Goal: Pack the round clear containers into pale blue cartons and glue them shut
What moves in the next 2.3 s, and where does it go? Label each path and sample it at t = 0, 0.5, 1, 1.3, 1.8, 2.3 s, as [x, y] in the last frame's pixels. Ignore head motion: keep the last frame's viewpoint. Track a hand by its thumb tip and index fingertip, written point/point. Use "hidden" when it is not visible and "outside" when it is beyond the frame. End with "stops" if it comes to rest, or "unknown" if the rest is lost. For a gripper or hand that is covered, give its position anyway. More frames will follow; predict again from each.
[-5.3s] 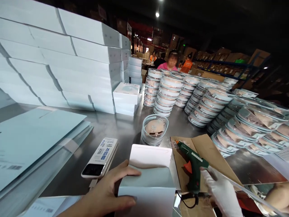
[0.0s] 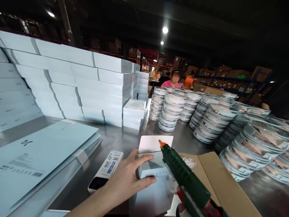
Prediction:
green hot glue gun: hidden [190, 182] [206, 180] [198, 178] [189, 170] [189, 170]
pale blue carton: [154, 175] [156, 177] [151, 180] [152, 179] [149, 182] [160, 170]
left hand: [152, 178]/[153, 158] [152, 181]/[155, 162] [138, 185]/[146, 163] [136, 195]/[146, 170] [138, 187]/[144, 177] [125, 153]/[133, 138]

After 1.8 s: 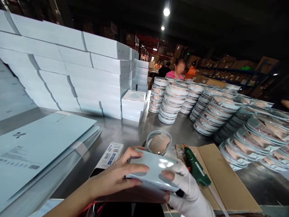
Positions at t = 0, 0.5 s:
pale blue carton: [151, 174] [162, 163]
left hand: [139, 179]/[145, 169] [125, 146]/[133, 130]
right hand: [167, 190]/[166, 171] [179, 178]/[174, 156]

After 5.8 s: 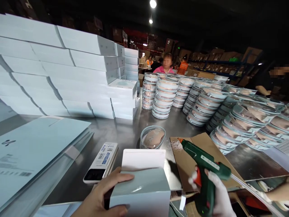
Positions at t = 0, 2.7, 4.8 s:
pale blue carton: [142, 188] [149, 165] [151, 155]
bunch of round clear containers: [153, 138] [152, 144] hidden
left hand: [124, 206]/[129, 178] [136, 170]/[137, 143] [146, 165]/[149, 146]

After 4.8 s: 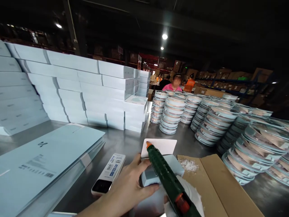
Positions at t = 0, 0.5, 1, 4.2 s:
pale blue carton: [158, 172] [155, 178] [152, 179] [138, 98]
left hand: [153, 183]/[156, 162] [147, 178]/[151, 161] [137, 192]/[146, 168] [140, 195]/[148, 164]

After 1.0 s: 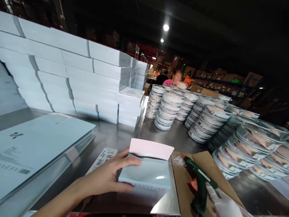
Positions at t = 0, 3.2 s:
green hot glue gun: [200, 180] [208, 180]
pale blue carton: [145, 176] [134, 89]
right hand: [200, 182]/[202, 189] [175, 177]/[171, 168]

